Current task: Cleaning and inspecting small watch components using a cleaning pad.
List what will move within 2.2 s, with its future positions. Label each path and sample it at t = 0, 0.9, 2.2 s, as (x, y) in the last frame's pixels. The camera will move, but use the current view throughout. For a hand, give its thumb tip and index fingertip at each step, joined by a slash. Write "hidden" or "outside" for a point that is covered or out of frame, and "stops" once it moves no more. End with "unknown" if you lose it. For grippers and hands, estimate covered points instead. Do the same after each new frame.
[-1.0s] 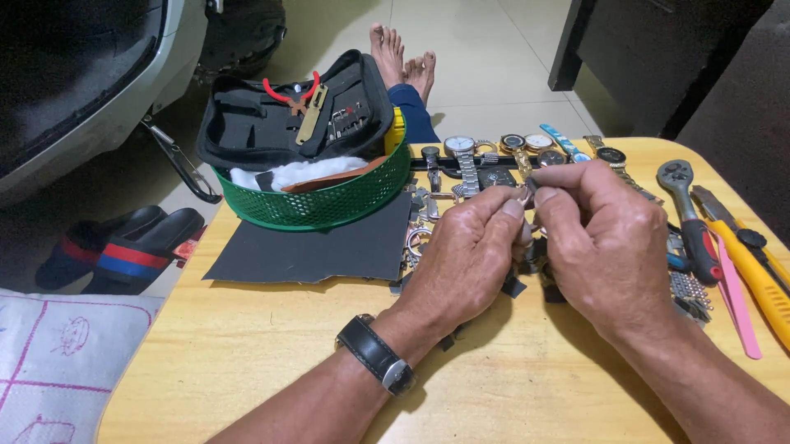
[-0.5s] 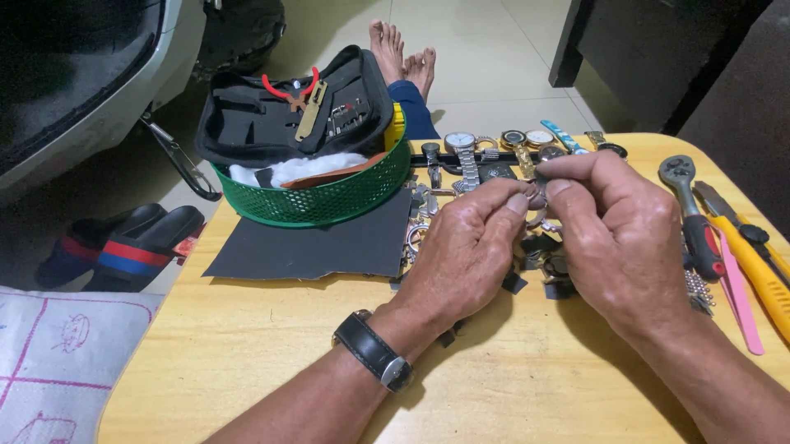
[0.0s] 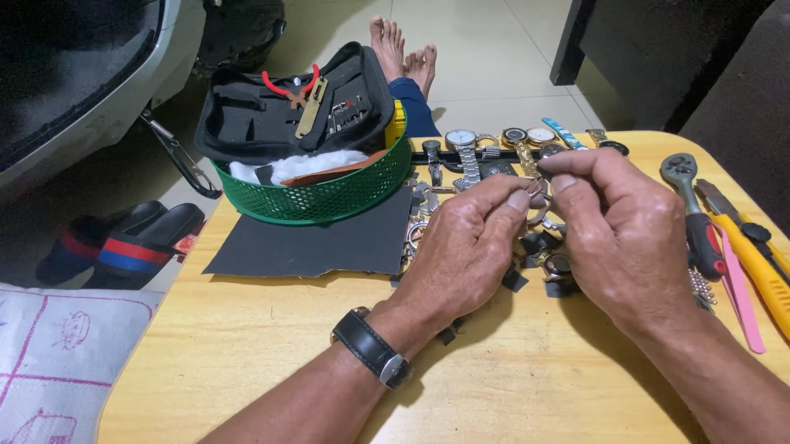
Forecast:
small metal watch case: (537, 191) (527, 190) (523, 204)
small dark cleaning pad: (547, 176) (533, 178) (527, 192)
left hand: (519, 199)/(543, 196) (527, 210)/(548, 197) (511, 204)/(525, 222)
right hand: (566, 181)/(549, 164) (545, 190)/(539, 169) (542, 198)/(525, 180)

